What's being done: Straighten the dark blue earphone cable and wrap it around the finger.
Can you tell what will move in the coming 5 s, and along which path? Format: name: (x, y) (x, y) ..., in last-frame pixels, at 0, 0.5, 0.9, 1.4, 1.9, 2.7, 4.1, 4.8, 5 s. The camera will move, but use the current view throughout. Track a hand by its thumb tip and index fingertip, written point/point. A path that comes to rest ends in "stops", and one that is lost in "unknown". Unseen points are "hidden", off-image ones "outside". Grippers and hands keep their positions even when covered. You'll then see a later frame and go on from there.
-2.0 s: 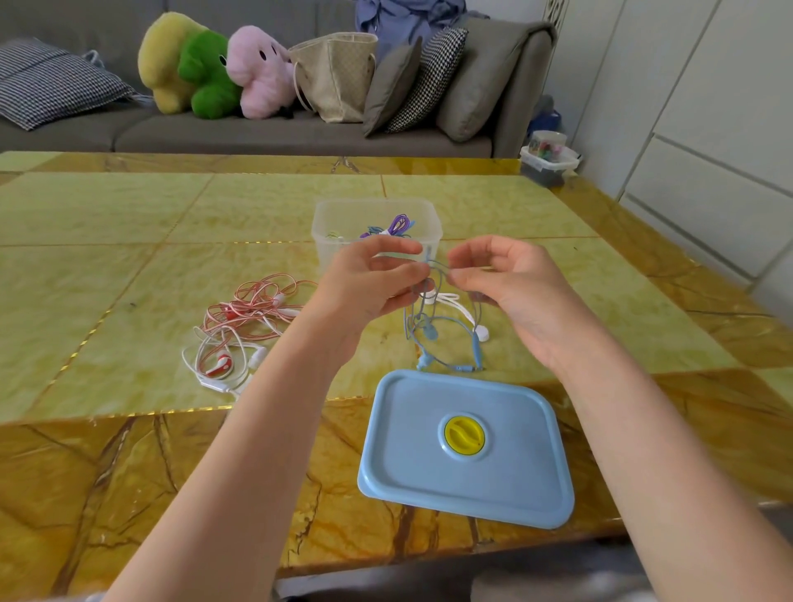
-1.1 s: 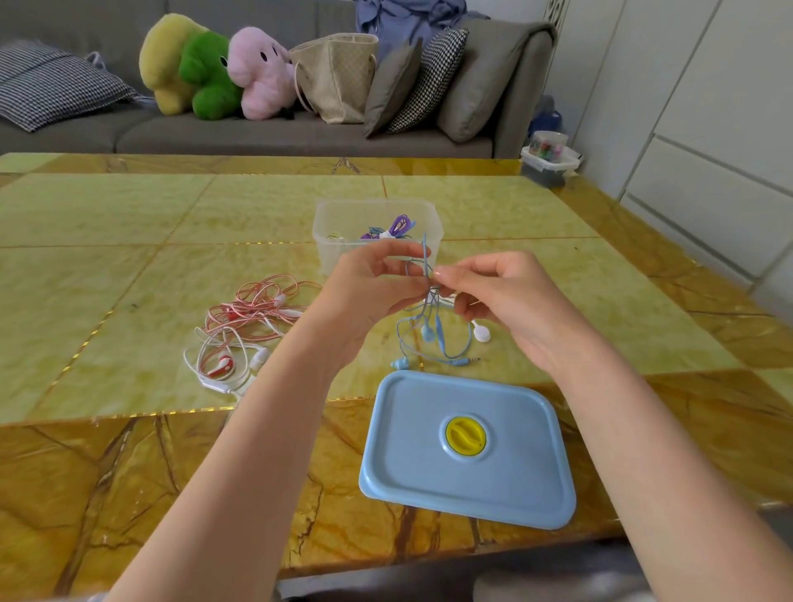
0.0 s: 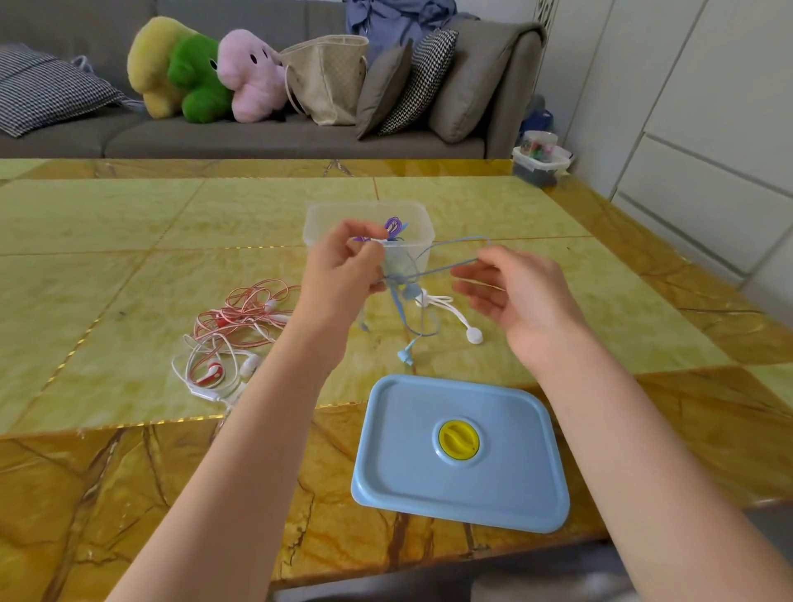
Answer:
blue wired earphones: (409, 285) (401, 286) (394, 279) (389, 290) (396, 285) (416, 299) (433, 297) (430, 309) (430, 309)
left hand: (375, 259)/(390, 242) (371, 246)/(402, 268) (369, 237)/(378, 234) (389, 224)/(396, 223) (385, 193)/(433, 231) (385, 235)/(414, 257) (434, 266)/(445, 262) (415, 264)/(424, 271) (432, 263)/(436, 274)
right hand: (476, 257)/(475, 259) (489, 243)/(507, 250) (531, 240)/(536, 241) (385, 307)/(393, 302) (422, 240)/(409, 285) (468, 249)/(460, 277) (488, 231)/(476, 248) (457, 266)/(442, 263) (468, 258)/(456, 258)

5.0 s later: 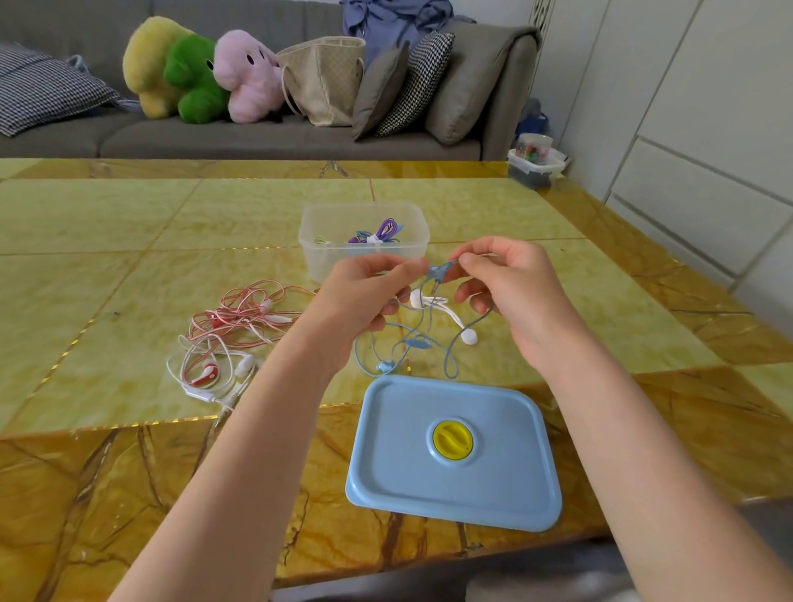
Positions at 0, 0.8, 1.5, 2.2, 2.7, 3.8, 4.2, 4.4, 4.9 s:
blue wired earphones: (425, 310) (425, 310) (425, 307) (420, 313) (422, 326) (417, 366) (407, 347) (405, 358) (393, 346)
left hand: (426, 264)/(430, 275) (425, 285)/(428, 295) (431, 293)/(421, 282) (405, 262)/(426, 246) (432, 273)/(443, 272) (444, 252)/(477, 317) (411, 229)/(422, 263) (425, 227)/(456, 255) (359, 218)/(393, 210)
right hand: (462, 260)/(450, 260) (441, 268)/(440, 262) (443, 265)/(450, 254) (459, 259)/(457, 246) (445, 269)/(441, 248) (453, 263)/(436, 260) (451, 251)/(443, 264) (414, 281)/(415, 298) (389, 320)/(403, 353)

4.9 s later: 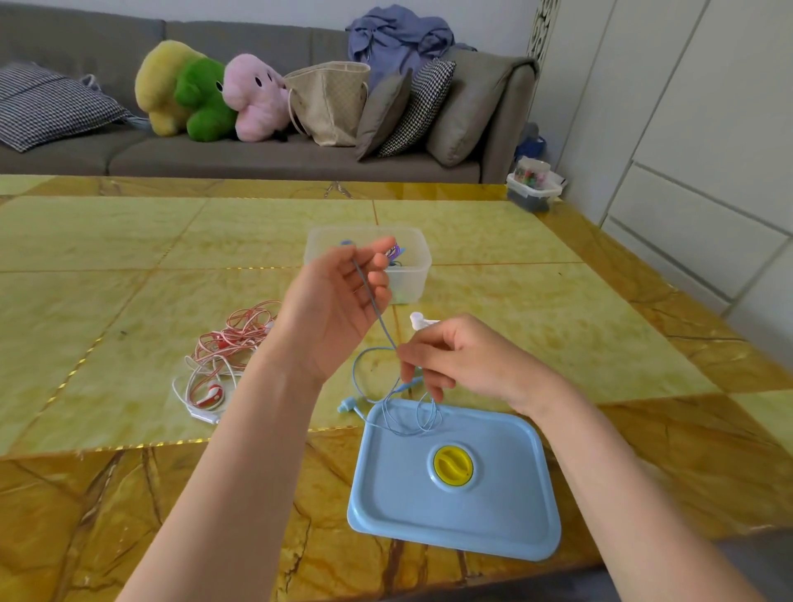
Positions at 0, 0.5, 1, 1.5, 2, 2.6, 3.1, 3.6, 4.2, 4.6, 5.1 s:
blue wired earphones: (396, 372) (417, 383) (415, 370) (400, 360) (410, 365) (383, 303) (403, 371) (363, 289) (394, 359) (378, 341) (341, 287)
left hand: (365, 248)/(398, 241) (428, 285)/(468, 311) (415, 293)/(433, 301) (371, 239)/(403, 233) (432, 332)/(454, 354) (360, 231)/(393, 221) (443, 344)/(465, 369) (347, 249)/(363, 235) (431, 312)/(470, 331) (396, 303)/(416, 308) (318, 231)/(341, 219)
right hand: (393, 347)/(406, 379) (428, 344)/(450, 369) (433, 322)/(404, 304) (406, 378)/(394, 394) (449, 297)/(446, 326) (409, 374)/(411, 403) (441, 327)/(463, 339) (430, 325)/(426, 352) (440, 328)/(464, 340) (434, 325)/(407, 309) (422, 360)/(412, 362)

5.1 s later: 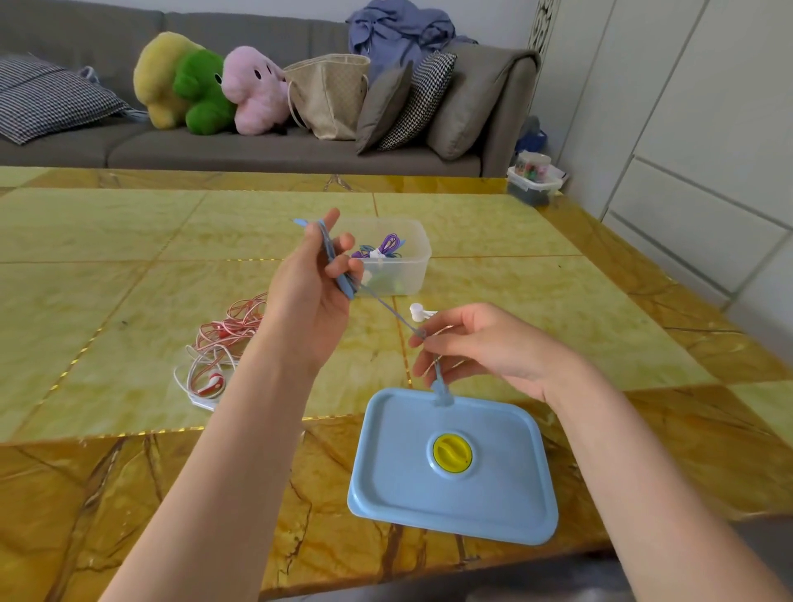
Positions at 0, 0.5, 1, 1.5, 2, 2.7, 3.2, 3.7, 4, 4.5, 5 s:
blue wired earphones: (341, 276) (362, 296) (396, 294) (400, 291) (411, 291) (397, 288) (387, 278) (382, 257) (412, 278) (393, 306) (404, 340)
left hand: (318, 220)/(342, 209) (365, 243)/(385, 256) (410, 308)/(413, 318) (415, 300)/(420, 307) (426, 300)/(429, 311) (415, 296)/(414, 304) (403, 282)/(416, 292) (383, 254)/(405, 268) (404, 230)/(440, 240) (399, 261)/(447, 276) (422, 307)/(441, 321)
right hand: (422, 349)/(412, 350) (429, 307)/(424, 316) (456, 296)/(450, 287) (434, 291)/(436, 290) (441, 318)/(436, 306) (424, 312)/(426, 305) (487, 280)/(489, 269) (443, 311)/(441, 284) (426, 287)/(403, 301) (426, 331)/(434, 340) (427, 313)/(431, 311)

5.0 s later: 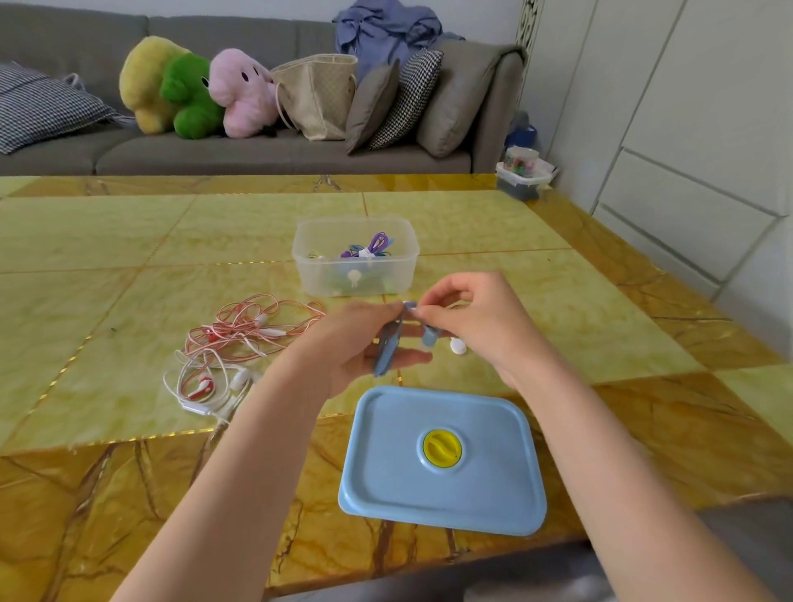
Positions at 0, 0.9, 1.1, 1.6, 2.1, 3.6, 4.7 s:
blue wired earphones: (392, 338) (388, 308) (394, 321) (394, 367) (402, 344) (412, 324) (411, 318)
left hand: (409, 304)/(428, 318) (391, 267)/(398, 279) (410, 285)/(411, 305) (435, 333)/(430, 371) (421, 306)/(421, 338) (404, 268)/(420, 283) (403, 279)/(425, 288)
right hand: (413, 311)/(416, 308) (441, 260)/(432, 255) (415, 293)/(394, 269) (436, 355)/(415, 353) (425, 325)/(417, 317) (425, 313)/(424, 308) (428, 297)/(431, 292)

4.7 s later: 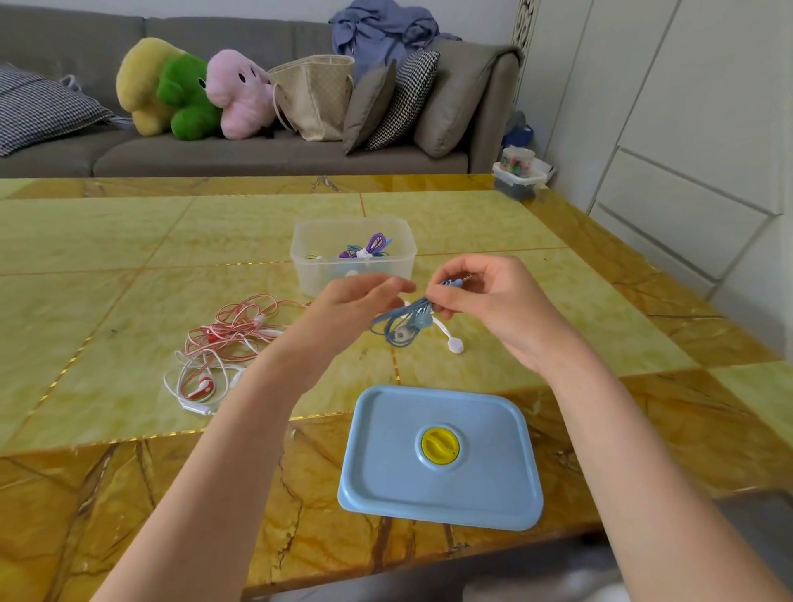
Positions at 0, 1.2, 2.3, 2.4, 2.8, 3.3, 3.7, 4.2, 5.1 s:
blue wired earphones: (409, 318) (376, 325) (397, 313) (408, 312) (424, 289) (428, 313) (403, 303) (396, 262) (434, 347)
white magnetic cable tie: (440, 324) (440, 324) (444, 294) (474, 282) (477, 262) (417, 276) (422, 287) (393, 263) (427, 314)
white magnetic cable tie: (447, 334) (447, 334) (393, 360) (430, 340) stops
left hand: (400, 279)/(422, 288) (376, 319)/(382, 348) (399, 301)/(416, 320) (404, 307)/(419, 325) (412, 294)/(425, 321) (423, 302)/(435, 323) (410, 282)/(430, 294) (388, 256)/(410, 266) (429, 334)/(424, 359)
right hand: (425, 296)/(428, 291) (405, 270)/(395, 274) (448, 289)/(446, 292) (479, 278)/(474, 280) (473, 270)/(473, 277) (429, 275)/(416, 281) (415, 295)/(398, 283) (417, 276)/(413, 270) (422, 310)/(412, 312)

